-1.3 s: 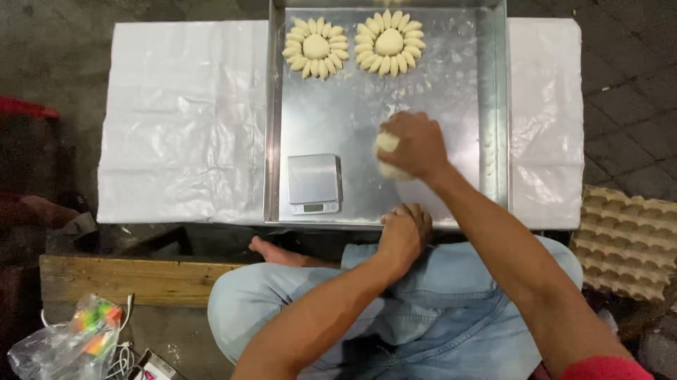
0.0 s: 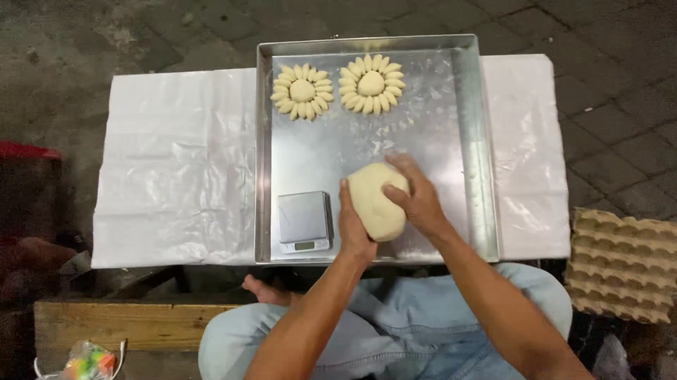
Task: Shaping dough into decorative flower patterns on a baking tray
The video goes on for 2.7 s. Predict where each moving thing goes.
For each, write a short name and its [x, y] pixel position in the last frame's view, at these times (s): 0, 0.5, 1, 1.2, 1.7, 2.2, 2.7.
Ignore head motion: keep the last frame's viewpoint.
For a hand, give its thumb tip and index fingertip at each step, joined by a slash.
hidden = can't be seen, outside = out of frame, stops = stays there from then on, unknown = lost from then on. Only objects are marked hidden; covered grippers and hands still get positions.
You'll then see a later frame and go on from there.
large pale dough ball: [378, 201] [397, 203] [397, 192] [420, 197] [423, 185] [402, 194] [412, 213]
left hand: [349, 174]/[369, 178] [376, 172]/[382, 178] [406, 187]/[375, 169] [428, 197]/[401, 168] [420, 195]/[377, 157] [412, 185]/[378, 170] [398, 184]/[405, 186]
right hand: [393, 186]/[402, 162] [417, 170]/[394, 173] [452, 179]/[412, 165] [463, 177]/[413, 157] [457, 174]/[428, 173] [435, 181]/[419, 184] [452, 194]/[429, 174]

